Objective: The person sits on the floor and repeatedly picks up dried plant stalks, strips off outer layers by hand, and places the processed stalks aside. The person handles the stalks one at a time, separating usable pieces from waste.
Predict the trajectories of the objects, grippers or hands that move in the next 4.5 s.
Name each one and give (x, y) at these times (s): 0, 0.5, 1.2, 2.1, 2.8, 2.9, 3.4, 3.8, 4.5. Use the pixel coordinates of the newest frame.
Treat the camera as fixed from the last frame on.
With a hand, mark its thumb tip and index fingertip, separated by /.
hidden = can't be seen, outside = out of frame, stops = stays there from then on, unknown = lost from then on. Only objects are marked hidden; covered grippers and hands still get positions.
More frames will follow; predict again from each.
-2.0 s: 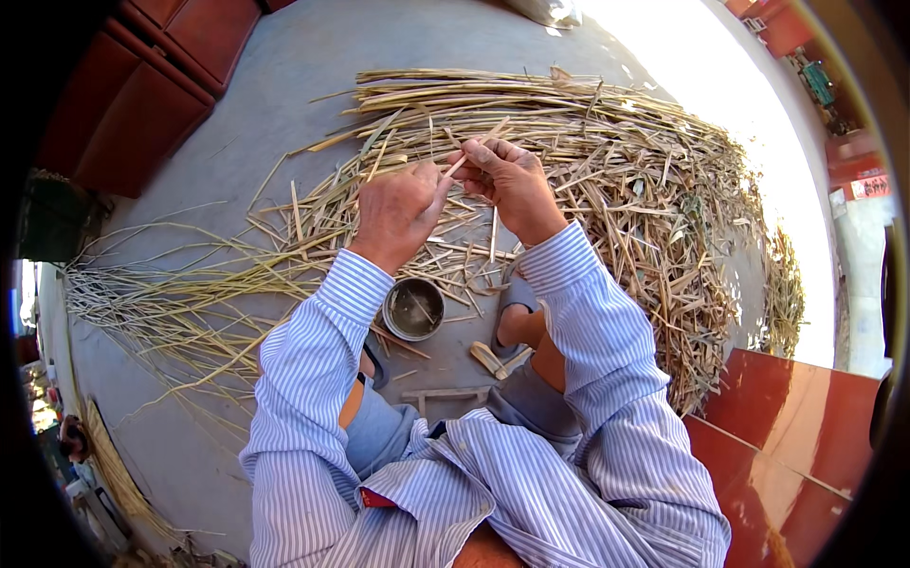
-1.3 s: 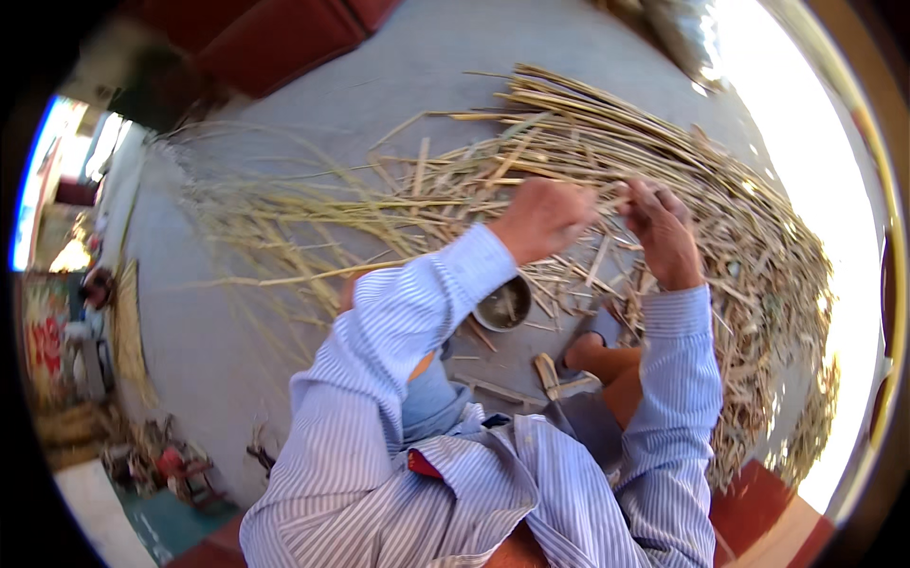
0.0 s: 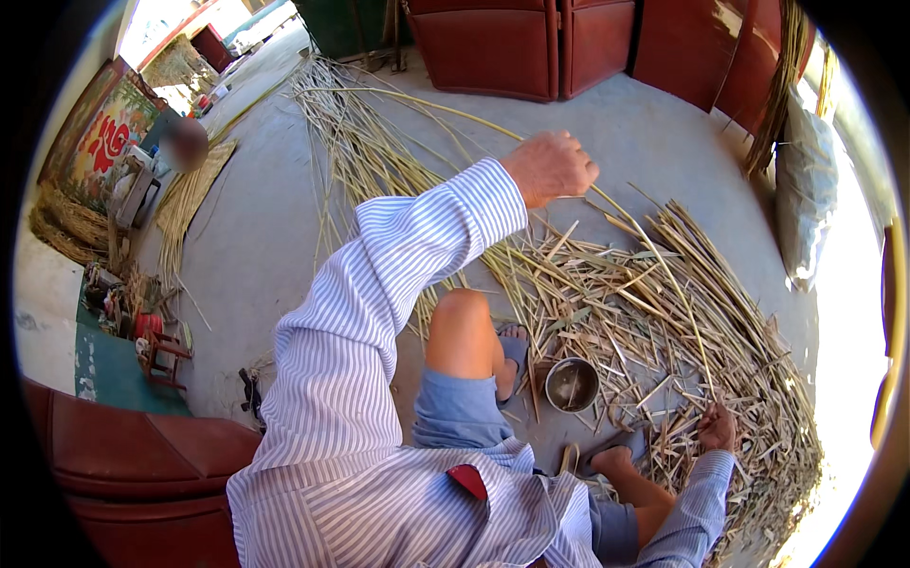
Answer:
long dried reed stalk: (580, 179) (465, 231) hidden hidden hidden hidden hidden hidden hidden
long dried reed stalk: hidden hidden hidden (652, 359) (676, 326) (667, 319) (687, 311) (705, 314) (698, 298)
left hand: (565, 174)/(569, 174) (568, 314)/(567, 305) (567, 291)/(572, 271) (588, 340)/(603, 322) (611, 306)/(627, 287) (630, 303)/(645, 281) (656, 292)/(662, 282) (693, 289)/(692, 278) (764, 260)/(752, 248)
right hand: (722, 399)/(717, 402) (556, 307)/(548, 305) (565, 375)/(568, 380) (642, 352)/(644, 358) (679, 322)/(674, 323) (677, 318)/(670, 317) (729, 337)/(723, 330) (745, 339)/(732, 342) (747, 321)/(730, 330)

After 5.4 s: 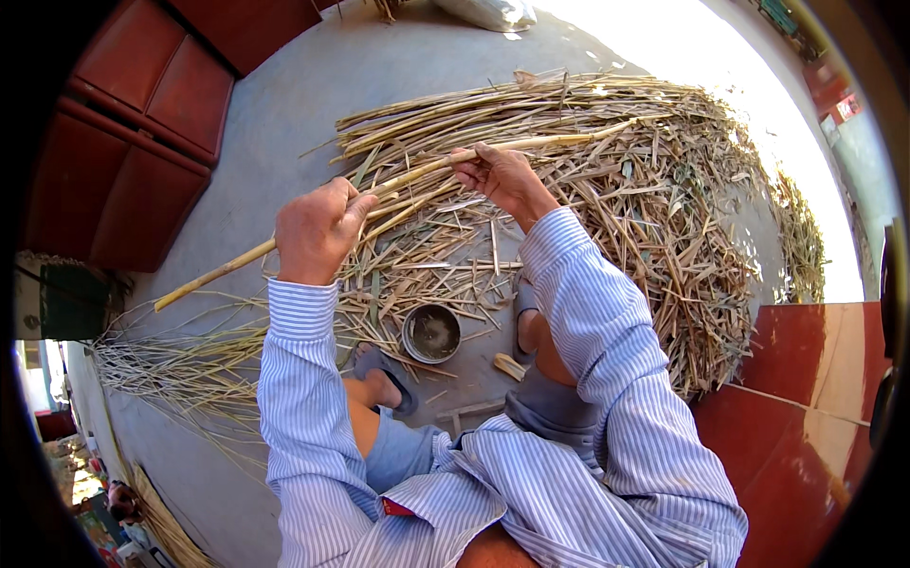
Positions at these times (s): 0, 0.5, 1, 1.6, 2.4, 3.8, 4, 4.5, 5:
long dried reed stalk: (405, 179) (396, 184) (372, 200) (378, 187) (368, 202) (334, 211) (358, 219) (321, 218) (337, 225)
left hand: (373, 200)/(353, 201) (343, 210)/(322, 216) (377, 211)/(356, 207) (364, 201)/(338, 215) (357, 219)/(331, 227) (284, 248)/(268, 250) (364, 221)/(346, 224) (305, 230)/(287, 241) (291, 249)/(270, 254)
right hand: (481, 142)/(464, 150) (541, 150)/(524, 162) (455, 149)/(438, 157) (446, 151)/(444, 176) (497, 133)/(492, 141) (558, 144)/(549, 149) (542, 151)/(536, 162) (572, 153)/(571, 168) (535, 132)/(522, 140)

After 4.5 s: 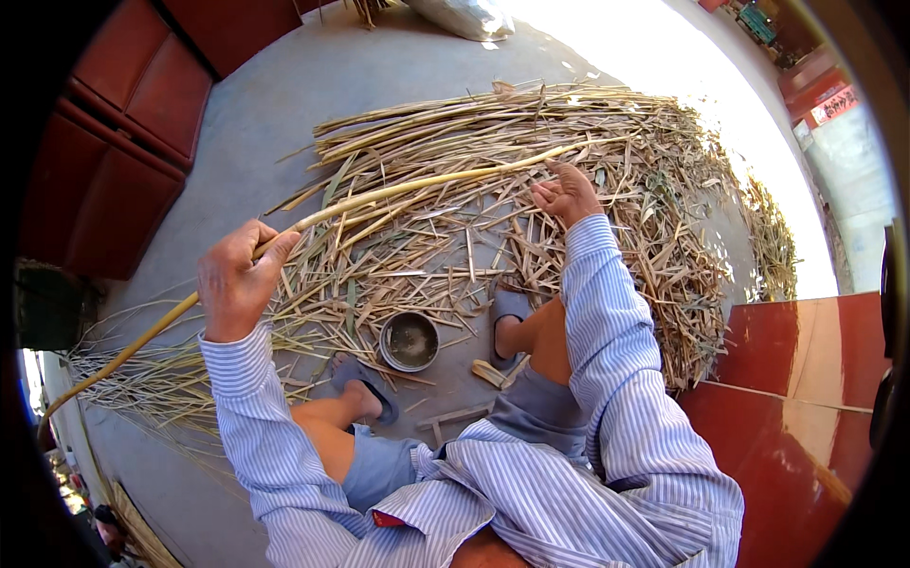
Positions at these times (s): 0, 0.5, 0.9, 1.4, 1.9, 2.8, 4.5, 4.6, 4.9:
long dried reed stalk: (306, 223) (320, 231) (329, 217) (303, 232) (333, 227) (308, 219) (337, 240) (336, 243) (328, 255)
left hand: (290, 235)/(271, 246) (279, 254)/(257, 258) (340, 240)/(312, 227) (331, 219)/(318, 217) (310, 191)/(285, 192) (269, 254)/(253, 254) (331, 249)/(317, 253) (330, 252)/(316, 256) (320, 269)/(306, 275)
right hand: (548, 160)/(547, 175) (513, 140)/(500, 147) (447, 152)/(432, 158) (441, 136)/(421, 150) (439, 148)/(420, 159) (502, 114)/(491, 126) (462, 134)/(454, 140) (462, 135)/(455, 141) (513, 123)/(499, 126)

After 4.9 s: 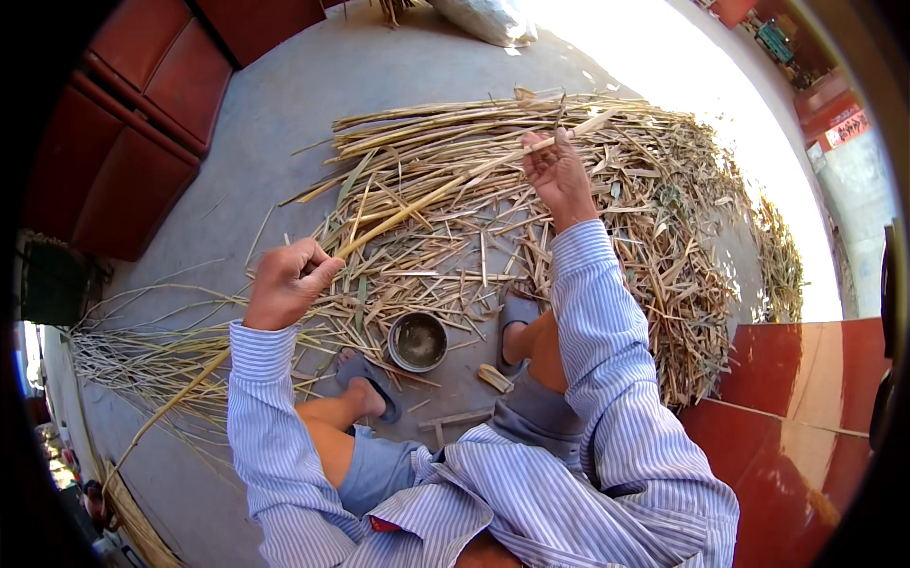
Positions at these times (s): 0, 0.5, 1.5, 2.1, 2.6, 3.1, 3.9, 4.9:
long dried reed stalk: (348, 248) (330, 244) (362, 224) (358, 212) (360, 235) (280, 318) (174, 371) hidden
left hand: (340, 262)/(325, 267) (301, 273)/(286, 276) (366, 238)/(354, 233) (357, 213)/(342, 218) (361, 242)/(348, 246) (401, 246)/(374, 249) (182, 373)/(185, 369) (381, 359)/(373, 349)
right hand: (540, 132)/(527, 133) (547, 131)/(544, 140) (436, 160)/(428, 159) (483, 130)/(477, 143) (533, 119)/(527, 120) (596, 156)/(595, 156) (547, 163)/(542, 168) (473, 241)/(478, 243)

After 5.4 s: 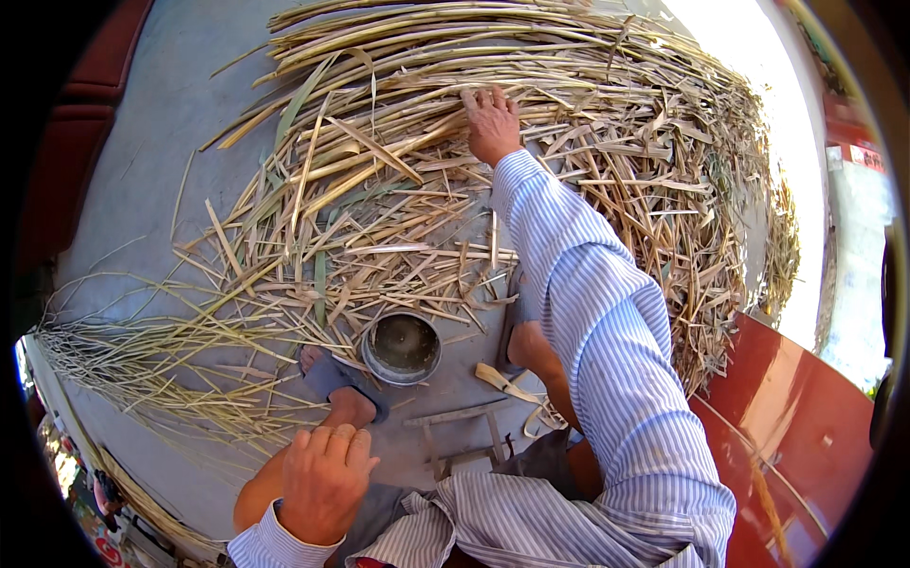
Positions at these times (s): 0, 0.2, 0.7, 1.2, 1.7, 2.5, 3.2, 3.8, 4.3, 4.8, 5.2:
long dried reed stalk: hidden hidden hidden (493, 169) (493, 169) (248, 335) (200, 300) (227, 365) (166, 320) (199, 310) (231, 337)
left hand: (370, 470)/(365, 438) (371, 467)/(364, 433) (380, 473)/(373, 438) (379, 466)/(373, 429) (384, 458)/(378, 421) (240, 443)/(200, 427) (183, 432)/(170, 430) (308, 427)/(280, 424) (169, 467)/(151, 462) (209, 450)/(190, 460) (242, 440)/(231, 463)
right hand: (475, 124)/(470, 98) (507, 152)/(502, 141) (531, 146)/(532, 118) (600, 241)/(598, 227) (506, 159)/(509, 173) (251, 326)/(249, 340) (488, 181)/(468, 192) (406, 278)/(367, 280) (633, 122)/(610, 125) (568, 142)/(537, 163) (433, 207)/(428, 247)

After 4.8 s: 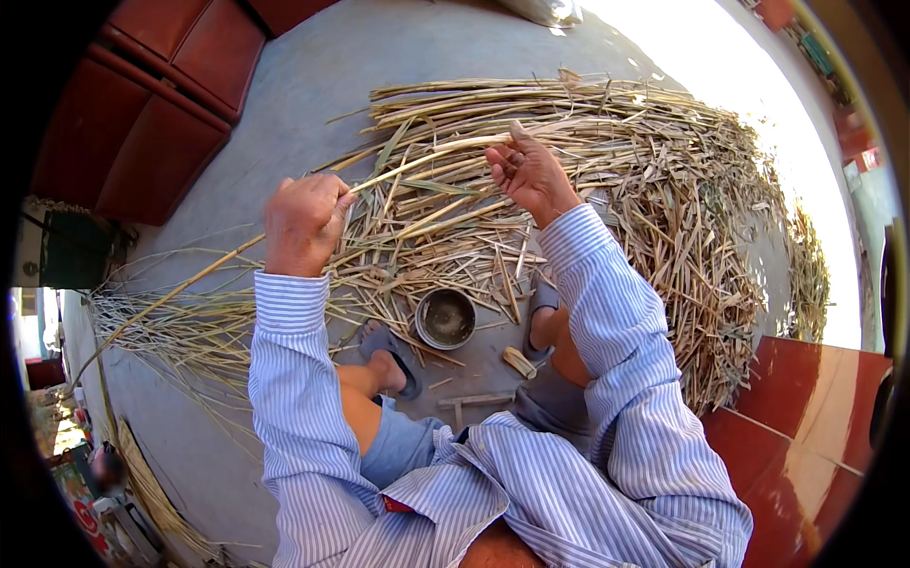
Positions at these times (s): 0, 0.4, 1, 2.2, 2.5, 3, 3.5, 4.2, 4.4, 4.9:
long dried reed stalk: (346, 192) (360, 204) (350, 206) (327, 229) (321, 226) (394, 201) (345, 219) (355, 222) (362, 224) (352, 235)
left hand: (353, 195)/(341, 196) (365, 207)/(357, 207) (357, 209)/(344, 209) (325, 235)/(317, 234) (313, 235)/(307, 235) (395, 209)/(385, 206) (342, 231)/(333, 229) (350, 232)/(343, 231) (360, 235)/(353, 232) (356, 241)/(350, 235)
right hand: (514, 127)/(504, 138) (463, 151)/(461, 170) (596, 134)/(583, 154) (584, 106)/(569, 108) (532, 113)/(518, 122) (445, 151)/(438, 159) (551, 103)/(545, 111) (514, 125)/(516, 122) (510, 125)/(514, 120) (572, 126)/(582, 129)

